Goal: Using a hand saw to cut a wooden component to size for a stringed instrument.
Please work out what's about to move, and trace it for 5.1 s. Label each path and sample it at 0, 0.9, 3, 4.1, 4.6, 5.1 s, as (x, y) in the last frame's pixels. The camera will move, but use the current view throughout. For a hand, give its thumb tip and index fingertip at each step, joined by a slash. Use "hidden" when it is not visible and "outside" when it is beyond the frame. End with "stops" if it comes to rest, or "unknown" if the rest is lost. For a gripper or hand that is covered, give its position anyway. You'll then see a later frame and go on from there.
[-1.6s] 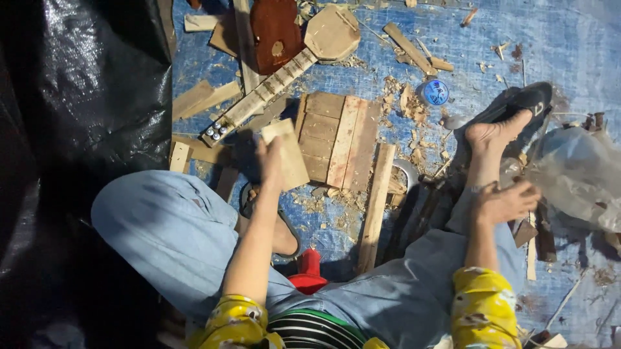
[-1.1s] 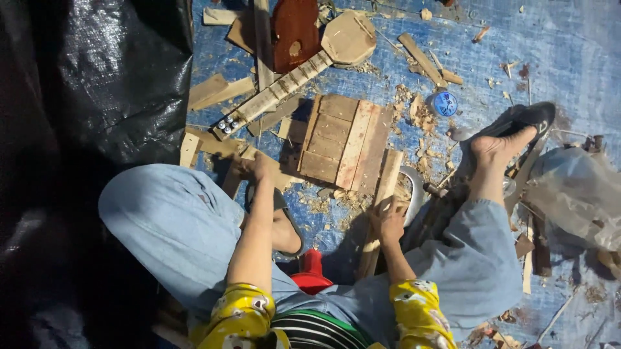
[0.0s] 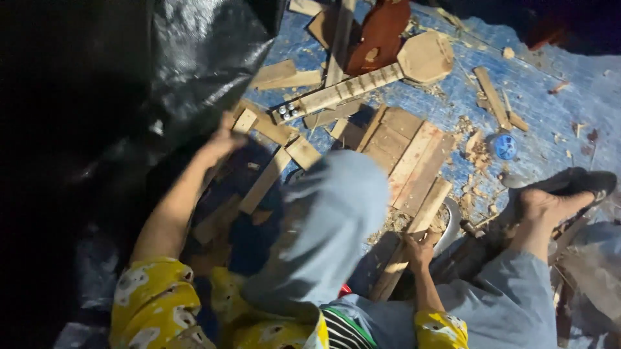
tapered wooden fretboard: hidden (205, 132) (238, 201) (361, 46) (428, 96) (441, 108)
black plastic sheet: (146, 97) (108, 123) (277, 53) stops
left hand: (243, 144)/(225, 113) (199, 150)/(177, 135) (260, 200)/(243, 179) (355, 32)/(357, 29) (444, 54)/(446, 52) (451, 83)/(451, 83)
right hand: (406, 236)/(426, 228) (528, 169)/(563, 157) (544, 154)/(561, 151) (401, 238)/(417, 233) (420, 243)/(436, 243) (412, 225)/(406, 232)

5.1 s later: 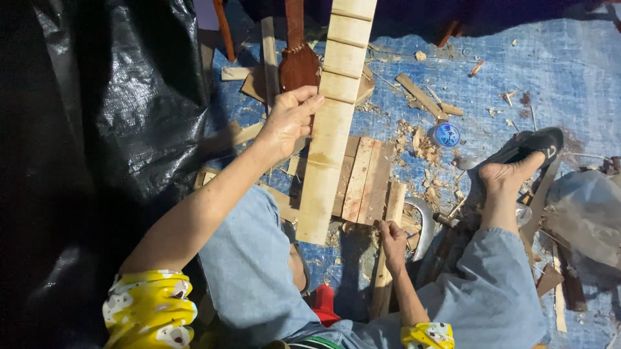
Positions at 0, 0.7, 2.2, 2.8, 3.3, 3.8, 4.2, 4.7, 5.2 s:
tapered wooden fretboard: (335, 114) (342, 101) (359, 163) (360, 165) (312, 149) (312, 120) (305, 103) (314, 97) (312, 96)
left hand: (326, 93)/(330, 92) (327, 105)/(330, 101) (351, 128)/(349, 131) (344, 123)/(349, 127) (257, 56)/(285, 109) (229, 58)/(285, 57) (280, 68)/(291, 59) (297, 67)/(301, 82) (287, 67)/(293, 73)
right hand: (380, 221)/(378, 230) (386, 215)/(382, 225) (355, 235)/(354, 221) (359, 237)/(356, 230) (380, 222)/(410, 202) (373, 228)/(372, 222) (428, 237)/(442, 232) (430, 256)/(445, 260) (426, 243)/(428, 250)

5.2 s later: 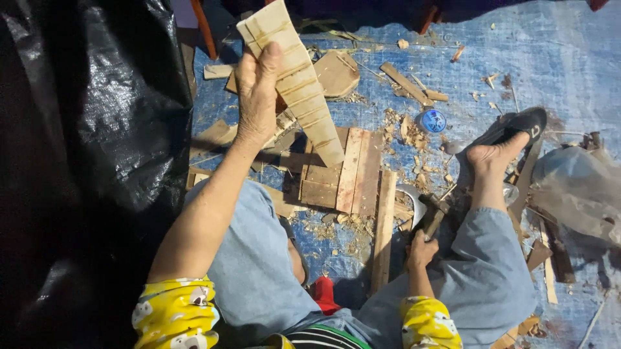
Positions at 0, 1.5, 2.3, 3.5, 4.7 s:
tapered wooden fretboard: (298, 85) (303, 78) (311, 73) (307, 76) (320, 66)
left hand: (271, 57)/(278, 63) (277, 55)/(277, 58) (292, 52)/(284, 65) (280, 60)/(273, 76) (310, 62)/(296, 84)
right hand: (420, 230)/(422, 237) (506, 256)/(530, 265) (441, 265)/(458, 265) (519, 299)/(544, 309) (499, 317)/(529, 333)

